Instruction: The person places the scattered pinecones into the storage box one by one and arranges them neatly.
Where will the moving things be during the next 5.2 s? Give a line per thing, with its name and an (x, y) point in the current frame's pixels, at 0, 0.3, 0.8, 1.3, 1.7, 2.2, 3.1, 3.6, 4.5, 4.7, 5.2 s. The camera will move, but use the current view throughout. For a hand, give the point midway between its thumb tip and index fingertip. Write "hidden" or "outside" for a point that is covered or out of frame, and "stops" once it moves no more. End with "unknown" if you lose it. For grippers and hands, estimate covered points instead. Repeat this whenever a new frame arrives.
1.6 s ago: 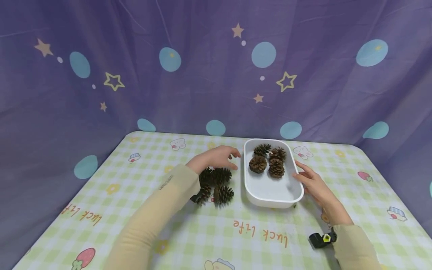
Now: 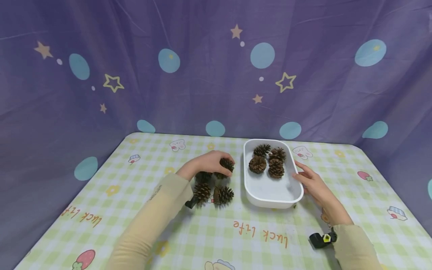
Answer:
brown pinecone: (224, 168) (228, 167) (237, 165) (255, 169) (267, 175) (275, 179) (281, 181) stops
left hand: (228, 169) (232, 168) (242, 164) (260, 168) (270, 175) (277, 180) (283, 181) (281, 180) (271, 174) (261, 172) (236, 180)

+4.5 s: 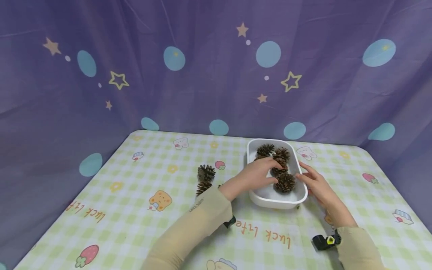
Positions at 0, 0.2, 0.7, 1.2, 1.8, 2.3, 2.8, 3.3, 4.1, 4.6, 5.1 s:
brown pinecone: (227, 193) (227, 193) (227, 193) (227, 193) (230, 193) (231, 192) (234, 186) (240, 179) (258, 170) (264, 174) (266, 177)
left hand: (275, 174) (265, 172) (240, 180) (236, 193) (234, 198) (234, 197) (238, 189) (245, 179) (263, 172) (268, 176) (269, 180)

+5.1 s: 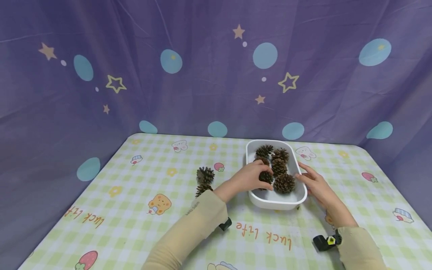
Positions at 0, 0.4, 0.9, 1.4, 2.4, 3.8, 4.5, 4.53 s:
brown pinecone: (205, 175) (205, 175) (205, 175) (205, 175) (205, 175) (219, 162) (253, 158) (254, 159)
left hand: (268, 181) (267, 183) (266, 182) (263, 180) (214, 168) (222, 162) (256, 159) (258, 160)

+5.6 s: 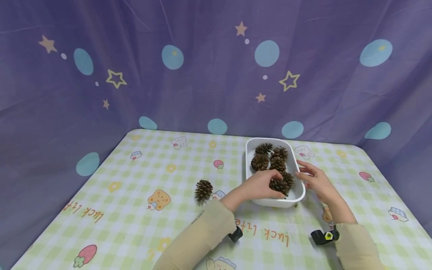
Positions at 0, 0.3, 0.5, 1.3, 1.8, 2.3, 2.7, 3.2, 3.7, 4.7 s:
left hand: (279, 188) (281, 189) (281, 188) (282, 189) (262, 180) (238, 176) (218, 177) (205, 183) (204, 189) (204, 183)

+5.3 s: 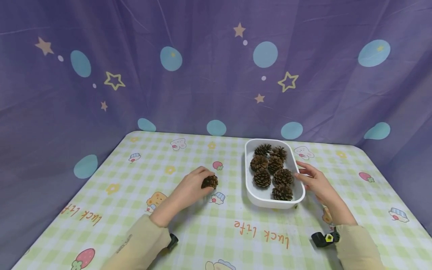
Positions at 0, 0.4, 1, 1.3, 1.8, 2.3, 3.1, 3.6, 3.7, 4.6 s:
brown pinecone: (210, 182) (221, 177) (245, 172) (255, 177) (260, 184) (264, 190) (262, 190) stops
left hand: (210, 181) (221, 175) (247, 172) (257, 175) (262, 184) (266, 190) (265, 190) (247, 177) (241, 174) (208, 147)
right hand: (291, 167) (291, 167) (290, 167) (291, 167) (291, 167) (291, 167) (291, 166) (292, 159) (293, 156) (286, 144)

